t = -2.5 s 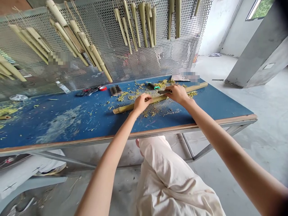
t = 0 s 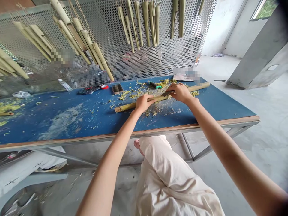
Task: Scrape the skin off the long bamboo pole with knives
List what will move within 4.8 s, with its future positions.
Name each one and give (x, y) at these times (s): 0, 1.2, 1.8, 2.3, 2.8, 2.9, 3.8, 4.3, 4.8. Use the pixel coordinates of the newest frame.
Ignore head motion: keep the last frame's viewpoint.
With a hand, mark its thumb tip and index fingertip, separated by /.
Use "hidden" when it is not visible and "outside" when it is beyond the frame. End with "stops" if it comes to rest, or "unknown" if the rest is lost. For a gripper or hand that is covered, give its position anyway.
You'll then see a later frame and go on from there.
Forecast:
dark folded sandpaper: (168, 93) (170, 92) (169, 93) (166, 94) (165, 95) (167, 93) (165, 94) stops
right hand: (170, 92)/(165, 92) (171, 93)/(166, 92) (170, 93)/(164, 92) (169, 94)/(163, 93) (169, 94)/(163, 92) (169, 93)/(164, 92) (166, 95)/(161, 94) stops

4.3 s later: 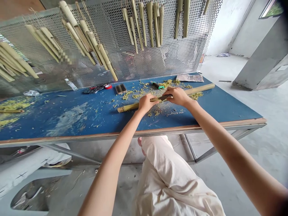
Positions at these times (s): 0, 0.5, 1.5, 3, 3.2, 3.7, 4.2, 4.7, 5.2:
long bamboo pole: (165, 98) (165, 97) (164, 98) (157, 92) (149, 72) (122, 3) (131, 2) outside outside
dark folded sandpaper: (165, 97) (167, 95) (163, 98) (185, 74) (183, 77) (176, 92) stops
left hand: (159, 101)/(157, 99) (159, 101)/(158, 99) (158, 101)/(157, 100) (156, 95)/(150, 93) (144, 84)/(140, 87) (147, 53)/(142, 67) (150, 69)/(145, 77) (158, 69)/(157, 74) (162, 70)/(158, 75)
right hand: (168, 97)/(163, 95) (169, 96)/(163, 94) (167, 97)/(161, 96) (179, 80)/(179, 70) (181, 80)/(181, 74) (172, 89)/(173, 85) (171, 87)/(171, 85) (169, 87)/(168, 89) (169, 87)/(167, 89)

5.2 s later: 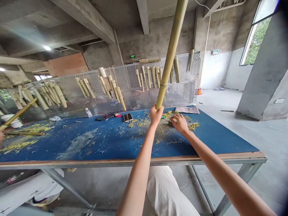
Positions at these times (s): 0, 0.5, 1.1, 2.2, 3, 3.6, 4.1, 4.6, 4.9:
long bamboo pole: (166, 72) (145, 74) (136, 77) hidden (137, 86) (141, 80) (139, 88) (130, 77) (154, 108)
left hand: (163, 106)/(160, 110) (157, 109)/(150, 112) (152, 110)/(146, 111) (145, 109)/(149, 112) (138, 97)/(148, 106) (147, 95)/(145, 96) (148, 115)/(145, 110) (134, 74)/(133, 74) (141, 103)/(142, 104)
right hand: (170, 118)/(170, 120) (170, 120)/(169, 120) (149, 98)/(150, 88) unknown

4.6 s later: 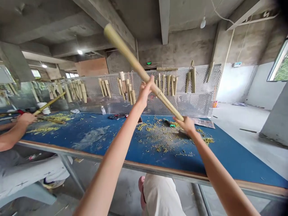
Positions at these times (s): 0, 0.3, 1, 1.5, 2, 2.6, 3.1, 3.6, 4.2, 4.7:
long bamboo pole: (148, 81) (167, 113) (177, 121) (177, 124) (176, 125) (178, 125) (178, 123) (182, 122) (144, 113) (135, 93)
dark folded sandpaper: (184, 134) (184, 134) (184, 134) (184, 134) (184, 134) (184, 134) (184, 134) (184, 134) (184, 134) (189, 124)
left hand: (153, 79)/(152, 78) (156, 107)/(156, 108) (145, 117)/(155, 120) (157, 126)/(156, 122) (157, 130)/(157, 121) (155, 129)/(156, 123) (155, 125)/(157, 121) (157, 122)/(159, 123) (121, 106)/(127, 106) (151, 64)/(148, 78)
right hand: (172, 117)/(178, 123) (193, 117)/(193, 116) (192, 121)/(190, 119) (192, 124)/(190, 122) (191, 126)/(189, 123) (193, 124)/(190, 121) (193, 124)/(192, 122) (193, 123)/(191, 119) (195, 114)/(202, 106) unknown

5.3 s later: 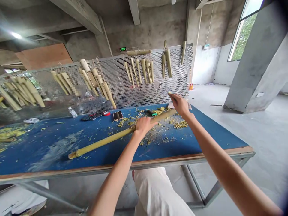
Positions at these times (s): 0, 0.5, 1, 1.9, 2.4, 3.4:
long bamboo pole: (130, 130) (129, 129) (126, 124) (124, 129) (122, 124) (122, 122)
dark folded sandpaper: (172, 95) (168, 114) (169, 114) (170, 114) (170, 122) (172, 118)
left hand: (157, 122)/(150, 123) (150, 123)/(145, 122) (144, 122)/(146, 121) (144, 129)/(144, 128) (142, 124)/(143, 121) (142, 123)/(142, 121)
right hand: (173, 97)/(168, 94) (167, 114)/(164, 114) unknown

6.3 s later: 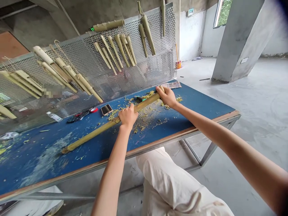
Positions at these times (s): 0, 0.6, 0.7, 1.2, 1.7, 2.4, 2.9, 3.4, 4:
dark folded sandpaper: (160, 92) (159, 92) (159, 91) (160, 97) (159, 101) (164, 109) (162, 104) (161, 105) (159, 106)
left hand: (133, 111)/(133, 109) (134, 111)/(133, 109) (134, 111)/(133, 109) (136, 113)/(136, 110) (138, 116)/(138, 114) (135, 114)/(137, 111) (135, 115)/(138, 112) (135, 117)/(137, 116) (136, 119)/(138, 118)
right hand: (155, 87)/(161, 95) (158, 86)/(159, 93) (160, 85)/(160, 90) (157, 94)/(163, 101) (155, 98)/(161, 104) (154, 103)/(163, 110) (158, 100)/(164, 107) (157, 101)/(164, 106) (157, 103)/(159, 104)

